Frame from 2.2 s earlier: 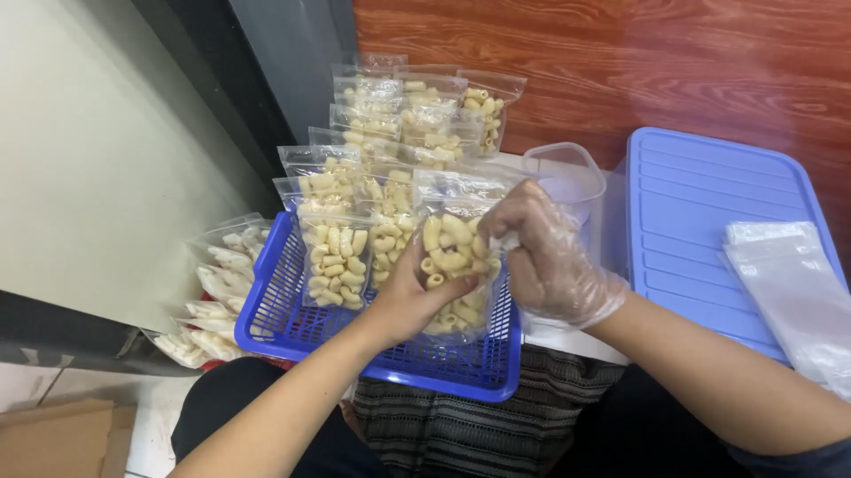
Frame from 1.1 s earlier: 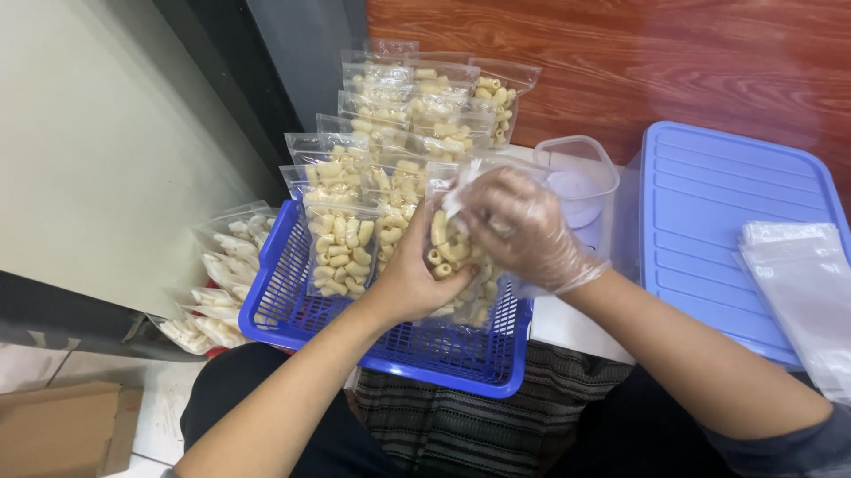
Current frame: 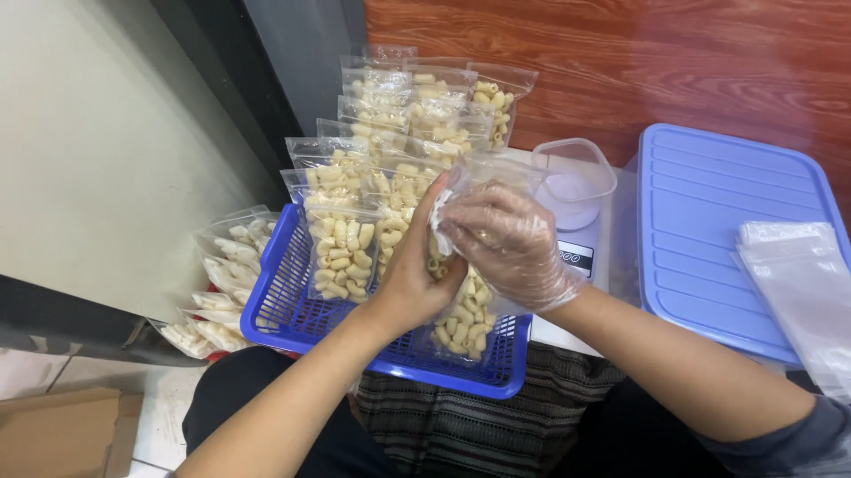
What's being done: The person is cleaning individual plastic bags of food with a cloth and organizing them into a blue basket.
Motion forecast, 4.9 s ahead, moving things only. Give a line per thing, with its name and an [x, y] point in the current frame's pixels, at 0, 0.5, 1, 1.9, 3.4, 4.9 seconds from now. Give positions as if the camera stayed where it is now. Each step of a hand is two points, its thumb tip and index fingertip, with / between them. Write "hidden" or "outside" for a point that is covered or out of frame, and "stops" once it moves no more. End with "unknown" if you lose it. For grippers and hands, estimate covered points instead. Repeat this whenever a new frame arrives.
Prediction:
small white cloth: [441, 219] [463, 178] [459, 179] [400, 287] [454, 217] [445, 239]
clear zip bag of macaroni snacks: [452, 239] [457, 237] [440, 234] [431, 216] stops
left hand: [468, 255]/[447, 171] [477, 260]/[454, 172] [467, 258]/[430, 171] [393, 182]/[452, 177] [422, 220]/[407, 202] [457, 250]/[452, 198]
right hand: [442, 219]/[440, 215] [461, 179]/[460, 172] [476, 193]/[463, 179] [421, 295]/[399, 295] [461, 229]/[455, 220] [455, 238]/[449, 239]

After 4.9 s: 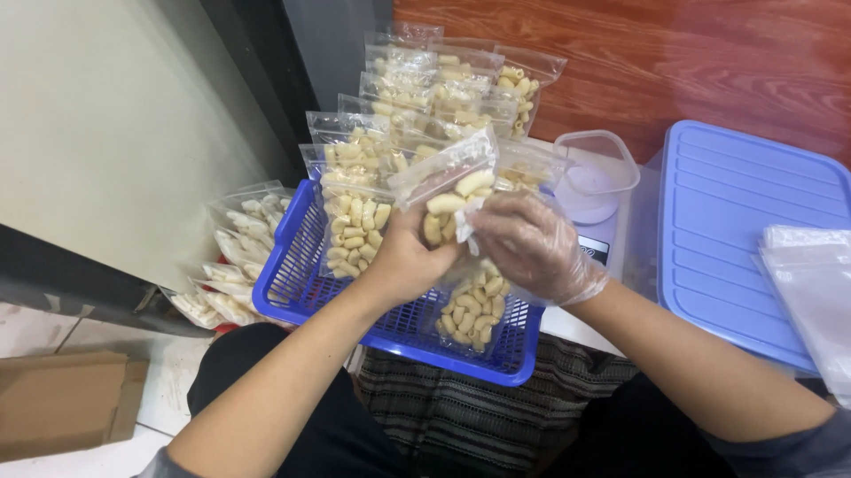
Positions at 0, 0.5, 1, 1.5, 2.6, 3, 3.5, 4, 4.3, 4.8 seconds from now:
small white cloth: [467, 223] [479, 174] [523, 184] [538, 253] [556, 235] [560, 225] [578, 212] [621, 129] [576, 82] [554, 61]
clear zip bag of macaroni snacks: [449, 202] [467, 227] [425, 203] [427, 267] [487, 295] [492, 286] [492, 281] stops
clear zip bag of macaroni snacks: [473, 304] [473, 304] [473, 304] [478, 296] [500, 253] [497, 243] stops
left hand: [479, 235]/[478, 181] [492, 259]/[483, 201] [451, 237]/[437, 187] [421, 277]/[440, 245] [454, 322]/[425, 282] [493, 339]/[454, 285] [492, 320]/[455, 284] [458, 336]/[414, 318] [448, 336]/[406, 318] [434, 331]/[401, 309]
right hand: [477, 223]/[471, 223] [497, 184]/[484, 172] [523, 191]/[525, 184] [513, 264]/[542, 239] [551, 252]/[532, 236] [540, 242]/[522, 233] [551, 224]/[536, 212] [585, 118]/[584, 124] [581, 82]/[564, 51] [568, 68]/[564, 62]

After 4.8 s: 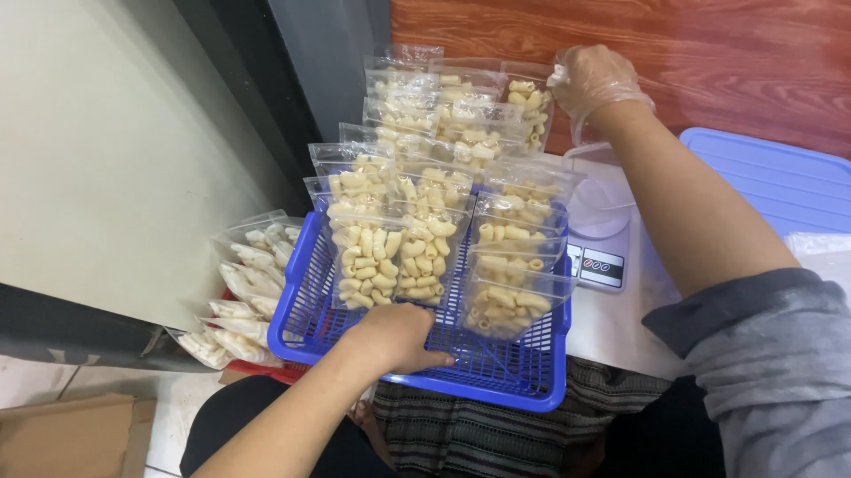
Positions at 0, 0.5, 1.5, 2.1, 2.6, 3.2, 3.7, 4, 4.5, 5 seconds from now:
small white cloth: [557, 77] [718, 28] [715, 179] [718, 184] [686, 205] [804, 192] [636, 321] [556, 246] [536, 242] [532, 233]
clear zip bag of macaroni snacks: [529, 106] [626, 57] [632, 190] [636, 194] [629, 193] [719, 133] [544, 317] [516, 314] [523, 323] [514, 332]
left hand: [454, 362]/[417, 340] [458, 362]/[432, 332] [461, 354]/[428, 326] [458, 359]/[430, 331] [461, 354]/[432, 325] [485, 278]/[475, 255] [556, 345]/[564, 277] [533, 328]/[516, 259] [543, 339]/[536, 256] [534, 345]/[542, 275]
right hand: [572, 84]/[566, 77] [721, 26]/[726, 25] [693, 176]/[684, 162] [706, 181]/[692, 172] [663, 209]/[660, 179] [814, 146]/[794, 129] [602, 313]/[602, 281] [582, 257]/[578, 261] [546, 261]/[545, 252] [547, 259]/[531, 250]

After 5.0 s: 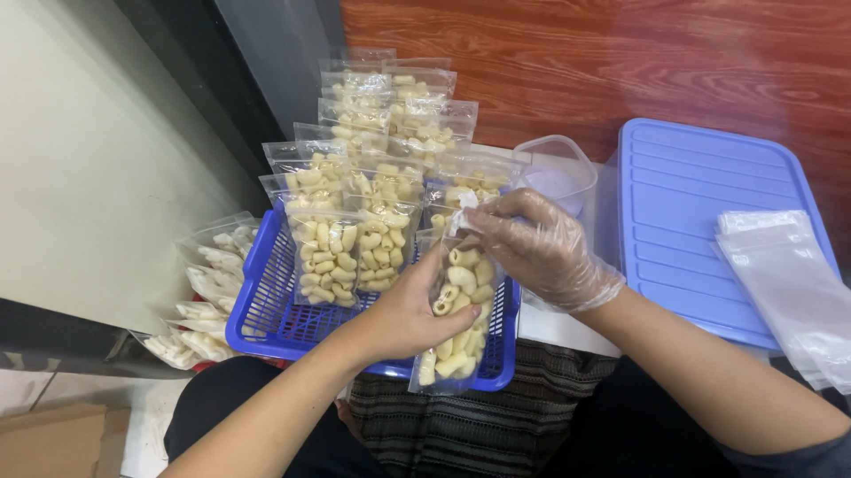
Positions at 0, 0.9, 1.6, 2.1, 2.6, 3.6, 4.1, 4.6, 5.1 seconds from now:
small white cloth: [464, 212] [441, 272] [415, 314] [429, 290] [447, 216] [456, 258] [476, 212] [441, 259] [448, 253]
clear zip bag of macaroni snacks: [455, 308] [450, 284] [433, 227] [452, 225] [458, 272] [432, 244] [438, 265] [440, 261] [421, 251]
left hand: [472, 319]/[479, 253] [457, 289]/[453, 225] [403, 206]/[443, 199] [421, 212]/[456, 205] [424, 228]/[443, 226] [444, 259]/[445, 219] [449, 254]/[444, 215] [453, 284]/[442, 226] [415, 240]/[418, 216]
right hand: [480, 237]/[462, 228] [467, 276]/[454, 278] [442, 303]/[421, 302] [450, 288]/[434, 276] [468, 234]/[455, 219] [455, 258]/[450, 247] [475, 218]/[473, 210] [455, 252]/[452, 240] [455, 259]/[447, 248]

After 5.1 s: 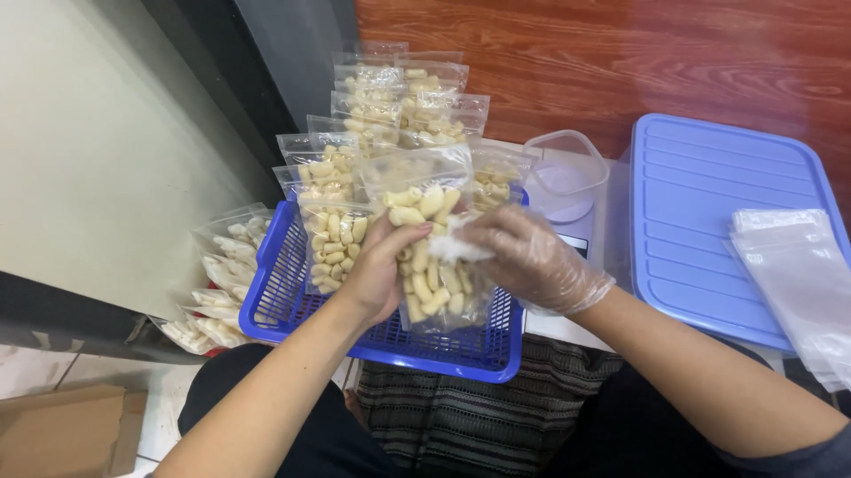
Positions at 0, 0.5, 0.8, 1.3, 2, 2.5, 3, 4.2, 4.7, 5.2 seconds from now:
small white cloth: [456, 244] [464, 229] [422, 264] [444, 245] [439, 271] [451, 247] [464, 224] [416, 311] [429, 307] [455, 262]
clear zip bag of macaroni snacks: [429, 242] [438, 249] [422, 232] [438, 245] [427, 236] [424, 228] [415, 215] [452, 241] [438, 239] [425, 230]
left hand: [424, 230]/[428, 207] [441, 222]/[447, 217] [422, 205]/[430, 201] [427, 219]/[441, 215] [420, 218]/[433, 204] [439, 219]/[392, 176] [412, 194]/[361, 154] [425, 215]/[441, 206] [429, 218]/[434, 173] [411, 183]/[447, 182]
right hand: [463, 250]/[455, 239] [463, 241]/[458, 228] [444, 274]/[433, 263] [450, 249]/[443, 243] [463, 258]/[446, 253] [466, 237]/[461, 210] [470, 234]/[468, 210] [437, 292]/[424, 291] [448, 294]/[431, 289] [463, 263]/[464, 264]

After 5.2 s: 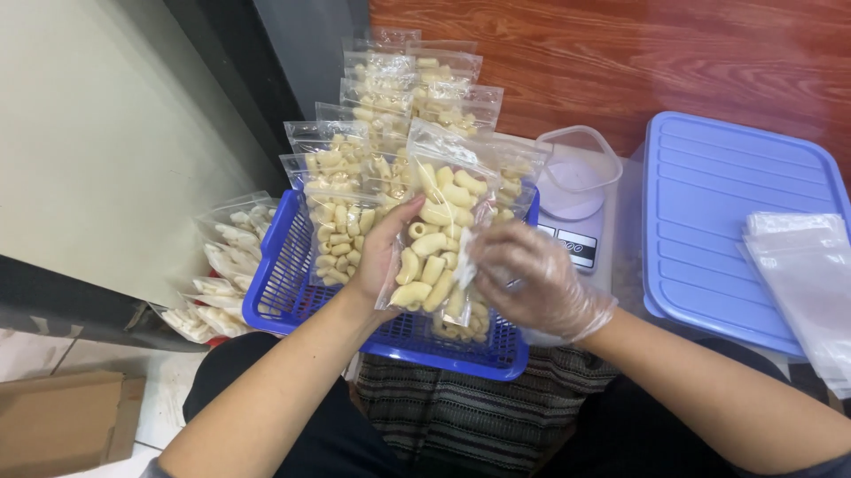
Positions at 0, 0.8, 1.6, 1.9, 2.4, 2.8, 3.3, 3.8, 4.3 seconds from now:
small white cloth: [467, 259] [469, 236] [464, 236] [462, 228] [546, 198] hidden hidden hidden hidden
clear zip bag of macaroni snacks: [440, 226] [441, 223] [463, 258] [467, 255] [449, 223] [479, 249] [478, 289] stops
left hand: [428, 177]/[465, 176] [433, 203]/[460, 169] [458, 212]/[483, 185] [457, 213]/[483, 192] [465, 221]/[445, 180] [495, 251]/[474, 205] [417, 295]/[415, 282] [461, 320]/[411, 271] [480, 337]/[455, 248]
right hand: [475, 260]/[476, 261] [479, 235]/[477, 236] [474, 236]/[469, 234] [479, 221]/[476, 221] [548, 190]/[553, 187] [510, 219]/[491, 209] [501, 279]/[493, 269] [502, 292]/[527, 275] [496, 297]/[504, 276]

